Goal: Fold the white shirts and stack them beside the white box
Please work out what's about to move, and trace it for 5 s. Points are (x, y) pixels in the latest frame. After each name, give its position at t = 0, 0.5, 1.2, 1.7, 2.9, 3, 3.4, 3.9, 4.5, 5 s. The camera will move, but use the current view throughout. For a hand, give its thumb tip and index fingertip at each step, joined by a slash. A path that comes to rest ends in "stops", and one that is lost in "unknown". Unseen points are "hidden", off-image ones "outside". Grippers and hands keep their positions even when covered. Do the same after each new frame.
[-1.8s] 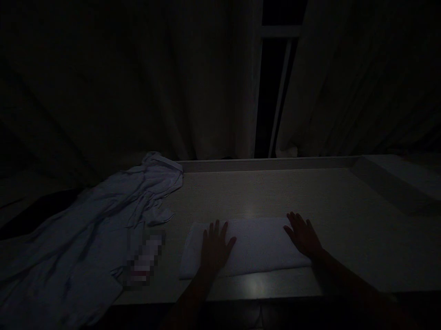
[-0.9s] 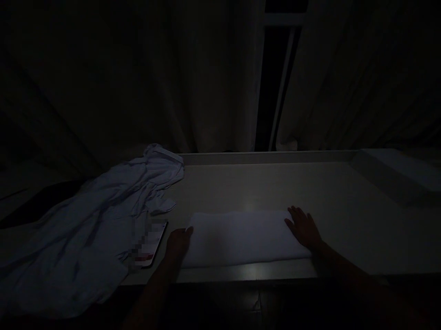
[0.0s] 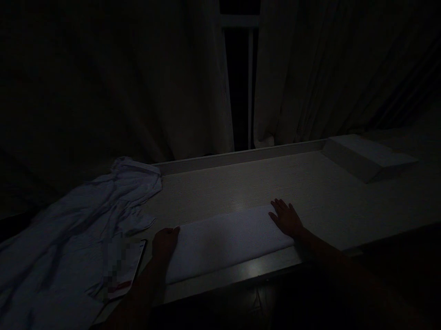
left hand: (180, 227)/(178, 234) (241, 245)/(241, 230) (239, 247)/(242, 229) (254, 232)/(249, 216) (189, 236)/(184, 225) (191, 234)/(182, 222) (191, 232)/(183, 220) (191, 233)/(185, 220) (191, 232)/(183, 220) (224, 226)/(215, 210)
right hand: (271, 214)/(272, 202) (252, 216)/(253, 201) (271, 223)/(272, 210) unknown

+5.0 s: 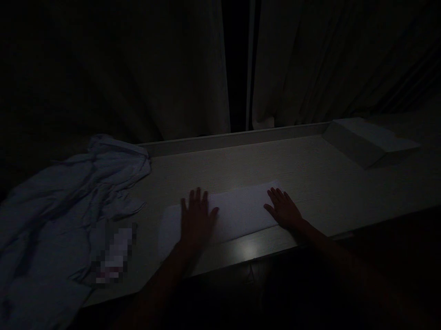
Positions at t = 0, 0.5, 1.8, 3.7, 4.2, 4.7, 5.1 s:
folded white shirt: (229, 214) (229, 214) (229, 214) (232, 226) (235, 225) (233, 221) (233, 221)
left hand: (218, 211)/(208, 195) (203, 230)/(185, 217) (193, 221)/(186, 207) (172, 215)/(171, 217) (169, 247)/(167, 233) (173, 233)/(166, 225) (212, 217)/(210, 203)
right hand: (267, 208)/(268, 192) (267, 208)/(268, 192) (237, 207)/(236, 192) (285, 188)/(287, 196) (299, 214)/(296, 202) (289, 205)/(292, 196) (216, 218)/(219, 201)

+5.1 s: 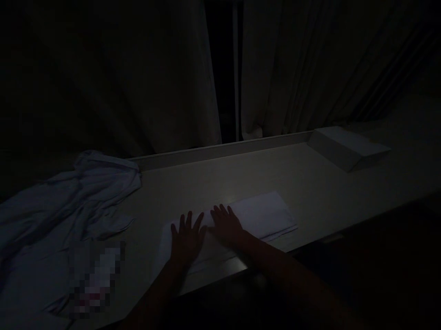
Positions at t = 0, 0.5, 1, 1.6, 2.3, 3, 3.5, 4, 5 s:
left hand: (205, 229)/(203, 214) (194, 233)/(178, 220) (194, 232)/(176, 219) (194, 231)/(178, 218) (193, 231)/(176, 219) (163, 259)/(156, 265) (158, 262)/(159, 266) (161, 261)/(155, 256) (166, 260)/(157, 244)
right hand: (209, 230)/(212, 212) (263, 212)/(269, 196) (261, 209)/(266, 194) (260, 208)/(266, 194) (260, 208)/(266, 194) (261, 208)/(267, 194) (167, 248)/(168, 230) (160, 243)/(163, 226) (270, 208)/(273, 197)

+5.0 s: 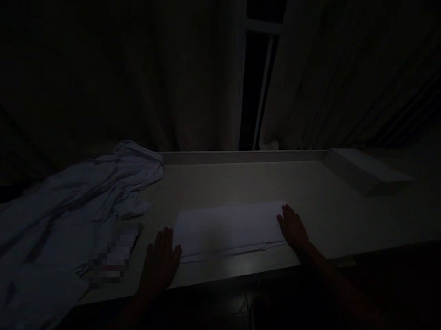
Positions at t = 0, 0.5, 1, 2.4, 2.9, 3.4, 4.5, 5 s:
folded white shirt: (233, 230) (233, 230) (234, 232) (235, 232) (224, 235) (224, 239) (223, 239) (229, 238)
left hand: (177, 249)/(171, 232) (247, 229)/(244, 212) (248, 232)/(242, 212) (252, 225)/(250, 211) unknown
right hand: (280, 218)/(284, 208) (287, 215)/(292, 217) (288, 214)/(292, 218) (251, 189)/(250, 183) (198, 245)/(203, 242) (255, 252)/(255, 228) (263, 251)/(259, 232) (264, 247)/(261, 233)

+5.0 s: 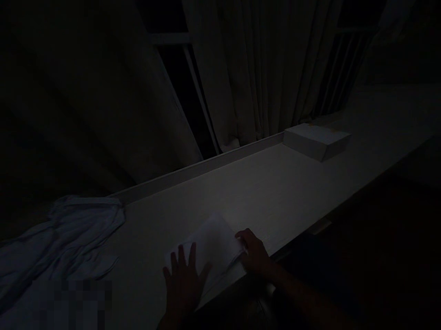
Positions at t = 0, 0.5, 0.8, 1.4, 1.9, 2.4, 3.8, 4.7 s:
left hand: (206, 260)/(193, 243) (207, 263)/(194, 245) (207, 263)/(194, 245) (209, 265)/(194, 246) (203, 257)/(186, 241) (202, 247)/(183, 233) (214, 248)/(205, 232) (204, 254)/(183, 244)
right hand: (244, 249)/(238, 236) (210, 213)/(218, 218) (209, 213)/(218, 218) (207, 243)/(215, 220) (208, 243)/(216, 220) (207, 234)/(214, 213) (212, 244)/(215, 224) (208, 240)/(215, 220)

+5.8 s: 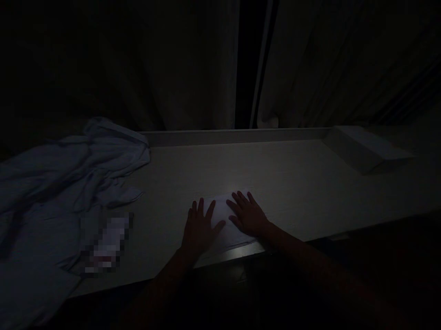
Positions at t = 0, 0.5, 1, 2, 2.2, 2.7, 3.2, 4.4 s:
folded white shirt: (225, 222) (225, 222) (226, 231) (235, 231) (232, 232) (232, 215) (228, 208) (229, 209)
left hand: (223, 222)/(213, 201) (221, 226)/(210, 204) (221, 233)/(211, 210) (211, 218)/(207, 205) (205, 213)/(203, 204) (205, 205)/(206, 197) (198, 240)/(204, 234) (203, 220)/(197, 231)
right hand: (231, 220)/(229, 201) (231, 235)/(230, 209) (236, 225)/(236, 207) (243, 195)/(252, 199) (248, 203)/(248, 196) (254, 189)/(251, 184) (262, 223)/(258, 222) (260, 222)/(263, 203)

